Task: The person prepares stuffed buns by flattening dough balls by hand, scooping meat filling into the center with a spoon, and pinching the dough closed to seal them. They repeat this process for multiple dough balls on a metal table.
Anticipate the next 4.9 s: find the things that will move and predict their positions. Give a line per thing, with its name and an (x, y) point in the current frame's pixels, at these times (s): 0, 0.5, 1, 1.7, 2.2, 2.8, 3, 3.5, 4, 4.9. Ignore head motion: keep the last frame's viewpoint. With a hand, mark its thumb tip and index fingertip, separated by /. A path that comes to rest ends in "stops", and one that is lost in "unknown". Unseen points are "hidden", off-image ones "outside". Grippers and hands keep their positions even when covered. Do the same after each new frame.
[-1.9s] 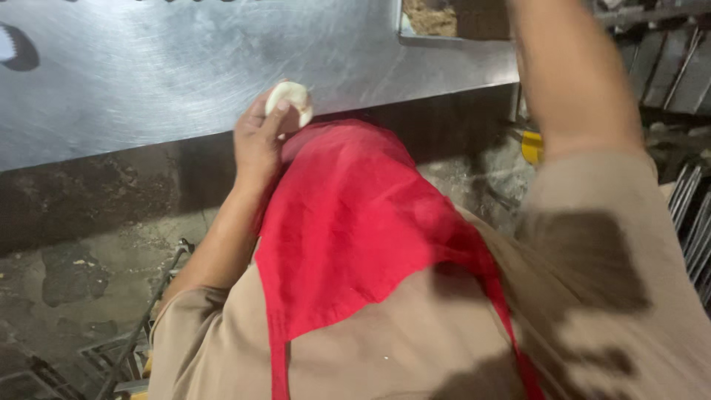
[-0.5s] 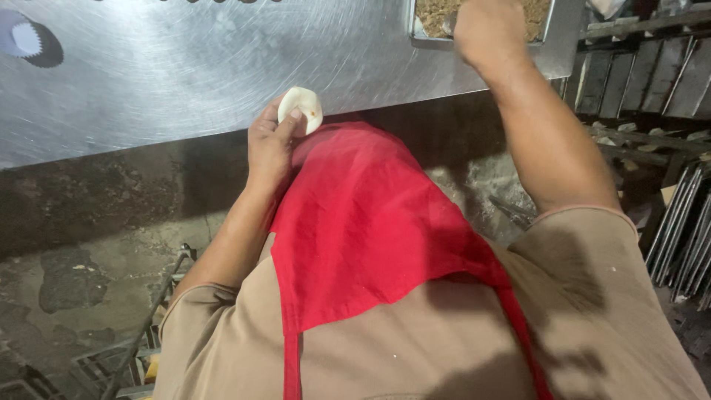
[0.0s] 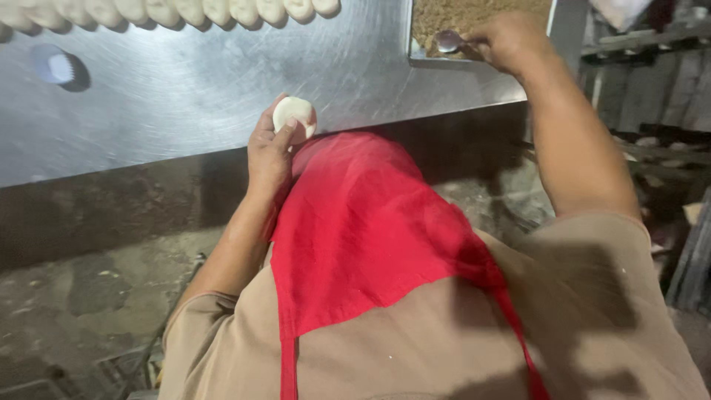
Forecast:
white dough wrapper for a stuffed bun: (294, 117) (302, 111) (310, 114) (305, 106) (386, 44) (394, 49) (384, 55) (340, 81) (353, 82) (320, 88)
metal spoon: (458, 42) (446, 52) (430, 52) (435, 67) (437, 37) (440, 47) (457, 41) (479, 58) (463, 76) (472, 63)
left hand: (293, 121)/(291, 100) (299, 113)/(298, 99) (302, 112)/(304, 98) (300, 103)/(304, 92) (367, 31)/(384, 26) (406, 57)/(400, 33) (391, 55)/(386, 36) (343, 82)/(338, 60) (354, 82)/(349, 57) (321, 91)/(318, 69)
right hand: (476, 47)/(471, 38) (463, 61)/(453, 54) (442, 58)/(439, 56) (446, 70)/(435, 62) (456, 41)/(441, 33) (455, 54)/(440, 49) (482, 54)/(471, 45) (482, 80)/(480, 67) (466, 90)/(461, 82) (487, 71)/(479, 63)

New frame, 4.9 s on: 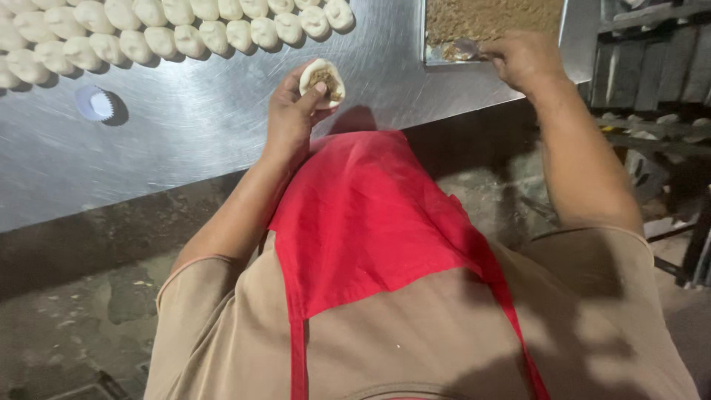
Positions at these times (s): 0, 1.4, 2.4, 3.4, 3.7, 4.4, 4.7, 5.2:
white dough wrapper for a stuffed bun: (322, 83) (378, 62) (385, 85) (348, 95) (347, 101) (354, 100) (359, 109) (357, 103)
metal spoon: (475, 51) (420, 61) (533, 55) stops
left hand: (323, 86)/(320, 65) (385, 63)/(381, 44) (376, 90)/(377, 58) (357, 114)/(345, 64) (354, 112)/(347, 70) (353, 111)/(347, 74) (354, 122)/(357, 86) (352, 108)/(336, 55)
right hand: (492, 59)/(483, 51) (436, 71)/(429, 62) (412, 113)/(407, 69) (372, 110)/(371, 83) (372, 122)/(370, 96) (374, 108)/(378, 94) (379, 116)/(375, 83) (372, 116)/(374, 83)

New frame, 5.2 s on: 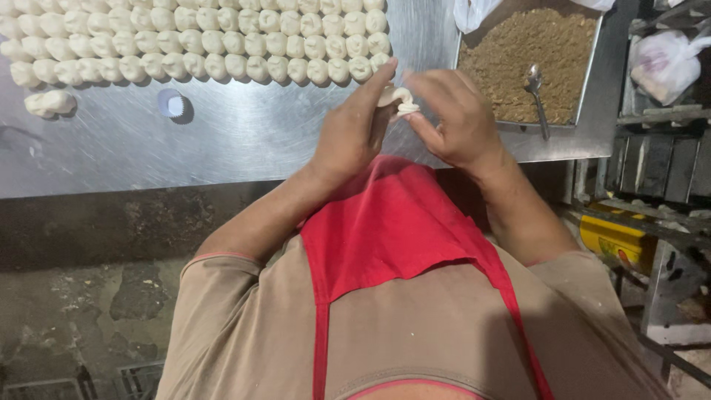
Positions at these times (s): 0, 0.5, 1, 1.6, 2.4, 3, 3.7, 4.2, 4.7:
white dough wrapper for a stuffed bun: (398, 101) (401, 93) (395, 93) (401, 91) (399, 95) (390, 98) (374, 101) (376, 112) (372, 116)
left hand: (391, 108)/(388, 60) (392, 101)/(392, 43) (387, 95)/(380, 46) (391, 92)/(384, 34) (387, 98)/(384, 52) (378, 90)/(381, 55) (355, 92)/(362, 83) (370, 94)/(367, 93) (373, 133)/(363, 93)
right hand: (409, 112)/(415, 84) (409, 104)/(411, 85) (408, 97)/(409, 83) (413, 96)/(414, 85) (411, 103)/(412, 83) (400, 99)/(400, 92) (388, 109)/(392, 88) (393, 118)/(394, 94) (397, 123)/(395, 101)

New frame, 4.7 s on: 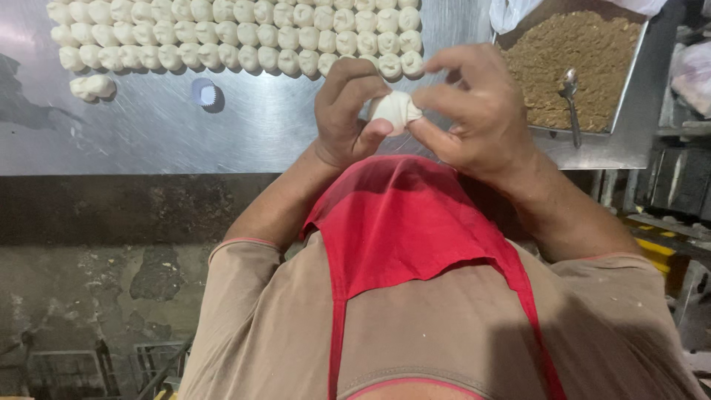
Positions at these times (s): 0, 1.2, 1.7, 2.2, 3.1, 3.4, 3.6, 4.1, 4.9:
white dough wrapper for a stuffed bun: (394, 111) (389, 104) (389, 103) (382, 97) (378, 112) (373, 109) (370, 104) (344, 120) (275, 131)
left hand: (395, 128)/(386, 88) (407, 109)/(389, 83) (405, 142)/(381, 73) (392, 144)/(375, 62) (408, 155)/(368, 87) (403, 138)/(367, 92) (395, 122)/(362, 84) (367, 138)/(336, 99) (241, 144)/(242, 132)
right hand: (419, 120)/(418, 97) (410, 107)/(408, 87) (408, 107)/(406, 95) (405, 103)/(402, 83) (393, 113)/(389, 102) (391, 107)/(386, 88) (393, 103)/(388, 85) (364, 117)/(351, 99) (289, 128)/(278, 116)

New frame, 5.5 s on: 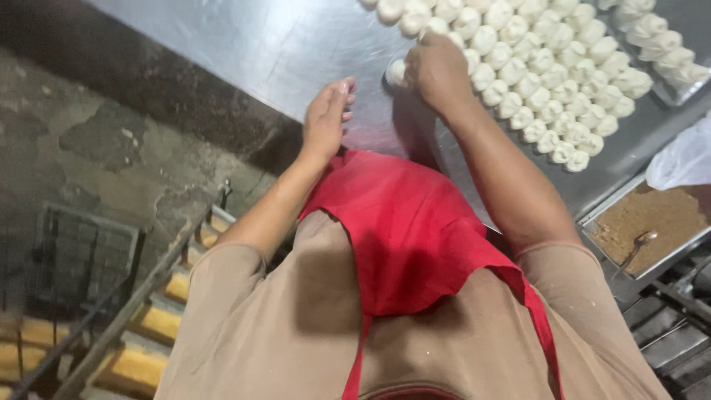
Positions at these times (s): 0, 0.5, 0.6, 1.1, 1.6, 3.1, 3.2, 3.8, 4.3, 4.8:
white dough wrapper for a stuffed bun: (400, 73) (441, 131) (445, 131) (507, 144) (519, 184) hidden hidden hidden hidden hidden
stack of paper liners: (393, 76) (435, 124) (437, 125) (388, 71) stops
single white paper liner: hidden (421, 135) (424, 135) (493, 147) (509, 186) hidden hidden hidden hidden hidden
left hand: (343, 88)/(352, 83) (432, 87)/(443, 94) (440, 86)/(450, 88) (504, 126)/(510, 118) (527, 150)/(530, 153) (440, 91)/(445, 82) (410, 86)/(414, 76) (385, 71)/(391, 65) (395, 74)/(396, 62) (402, 68)/(400, 46)
right hand: (410, 74)/(415, 68) (452, 138)/(456, 126) (457, 135)/(462, 124) (509, 147)/(506, 140) (533, 188)/(542, 176) unknown

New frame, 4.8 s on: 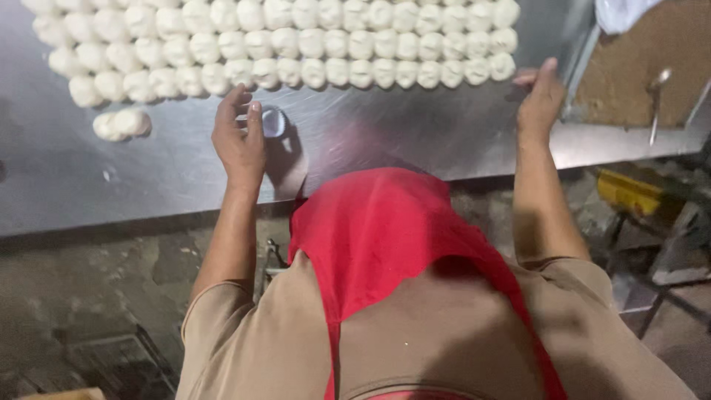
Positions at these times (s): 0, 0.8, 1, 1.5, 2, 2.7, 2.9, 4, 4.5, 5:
white dough piece: (501, 67) (488, 54) (476, 60) (468, 123) (463, 125) (456, 127) (454, 132) (572, 9) stops
white dough piece: (477, 71) (466, 57) (462, 64) (364, 133) (368, 136) (374, 141) (378, 145) (551, 84) stops
white dough piece: (503, 41) (503, 41) (503, 41) (503, 41) (503, 41) (503, 41) (503, 41) (503, 41) (526, 50) (482, 129)
white dough piece: (478, 44) (478, 44) (478, 44) (478, 44) (478, 44) (478, 44) (478, 44) (478, 44) (481, 46) (377, 130)
left hand: (259, 107)/(250, 90) (484, 72)/(484, 66) (490, 78)/(486, 75) (360, 136)/(359, 117) (428, 118)/(404, 65) (372, 135)/(363, 123) (375, 136)/(366, 133) (488, 68)/(491, 49) (497, 62)/(492, 58) (388, 131)/(379, 115)
right hand: (543, 61)/(527, 66) (496, 71)/(513, 65) (489, 73)/(503, 67) (474, 131)/(481, 115) (452, 106)/(499, 54) (463, 134)/(471, 113) (464, 135)/(470, 117) (559, 35)/(565, 26) (510, 61)/(520, 52) (475, 127)/(485, 107)

